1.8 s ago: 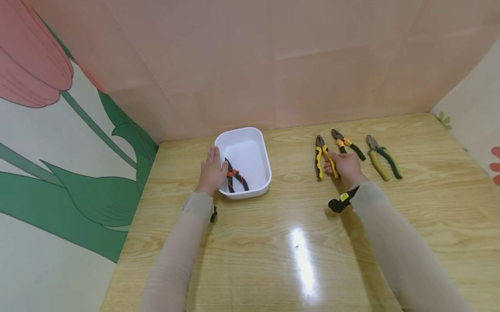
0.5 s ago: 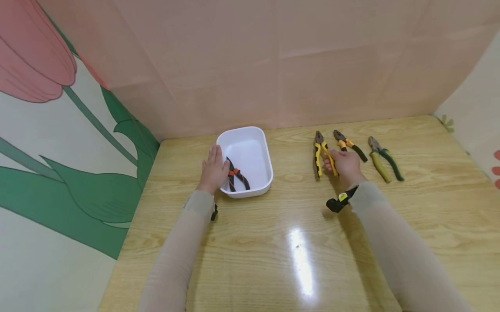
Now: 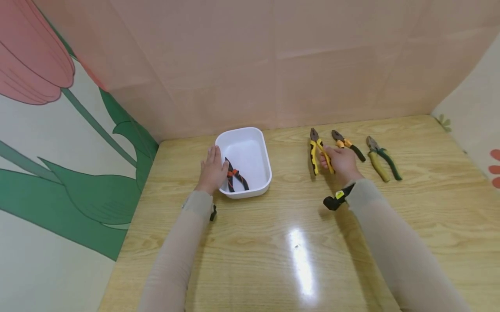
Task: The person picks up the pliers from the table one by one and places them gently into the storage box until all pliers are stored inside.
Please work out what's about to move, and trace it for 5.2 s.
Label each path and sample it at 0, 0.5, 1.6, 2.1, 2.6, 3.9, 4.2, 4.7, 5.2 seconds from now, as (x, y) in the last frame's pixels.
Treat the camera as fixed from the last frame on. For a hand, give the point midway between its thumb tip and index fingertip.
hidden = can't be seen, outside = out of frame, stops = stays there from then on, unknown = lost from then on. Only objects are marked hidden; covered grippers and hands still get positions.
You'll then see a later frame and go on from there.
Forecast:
yellow and black pliers: (317, 146) (314, 144) (303, 137) (294, 135) (285, 136) (262, 140) (259, 141) (251, 144) (244, 149)
right hand: (332, 149) (330, 147) (319, 139) (311, 137) (302, 138) (278, 142) (275, 143) (266, 147) (260, 152)

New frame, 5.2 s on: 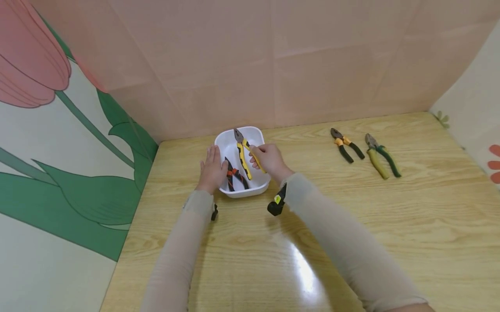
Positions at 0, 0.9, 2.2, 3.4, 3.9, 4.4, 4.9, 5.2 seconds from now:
yellow and black pliers: (244, 148) (242, 151) (239, 157) (237, 165) (237, 166) (238, 166) stops
right hand: (260, 151) (256, 156) (256, 161) (254, 170) stops

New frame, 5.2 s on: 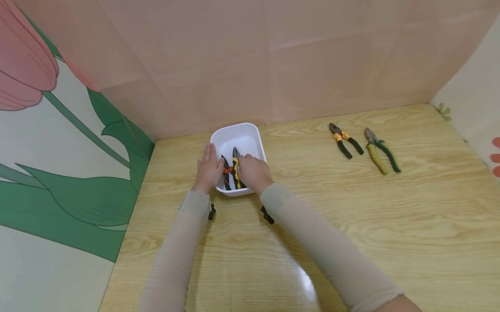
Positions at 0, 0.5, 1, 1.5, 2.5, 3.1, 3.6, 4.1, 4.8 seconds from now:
right hand: (249, 165) (249, 165) (248, 162) (249, 160) (259, 157) (272, 151) (288, 143) (305, 134) (334, 125)

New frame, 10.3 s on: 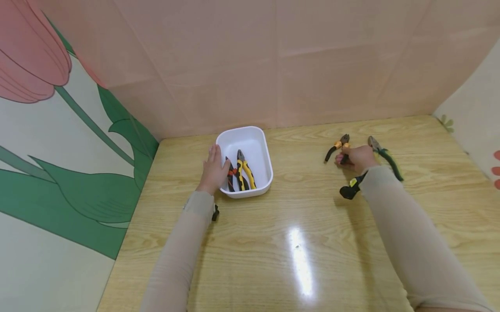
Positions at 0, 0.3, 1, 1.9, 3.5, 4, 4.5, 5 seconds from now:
orange and black pliers: (341, 146) (341, 146) (339, 144) (323, 141) hidden (289, 138) (280, 141) (269, 143)
right hand: (348, 149) (348, 148) (347, 147) (332, 145) unknown

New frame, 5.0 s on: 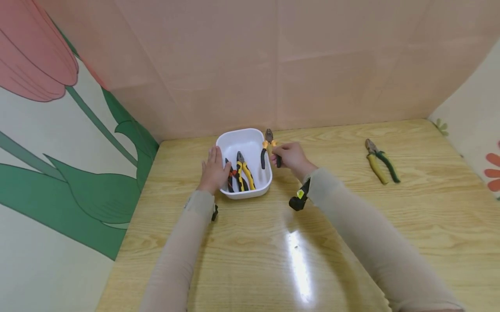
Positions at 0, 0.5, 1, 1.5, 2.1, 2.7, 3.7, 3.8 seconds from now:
orange and black pliers: (270, 145) (262, 148) (255, 151) (253, 154) (251, 159) (250, 162) stops
right hand: (282, 151) (274, 154) (267, 157) (264, 160) (264, 166) (263, 170) stops

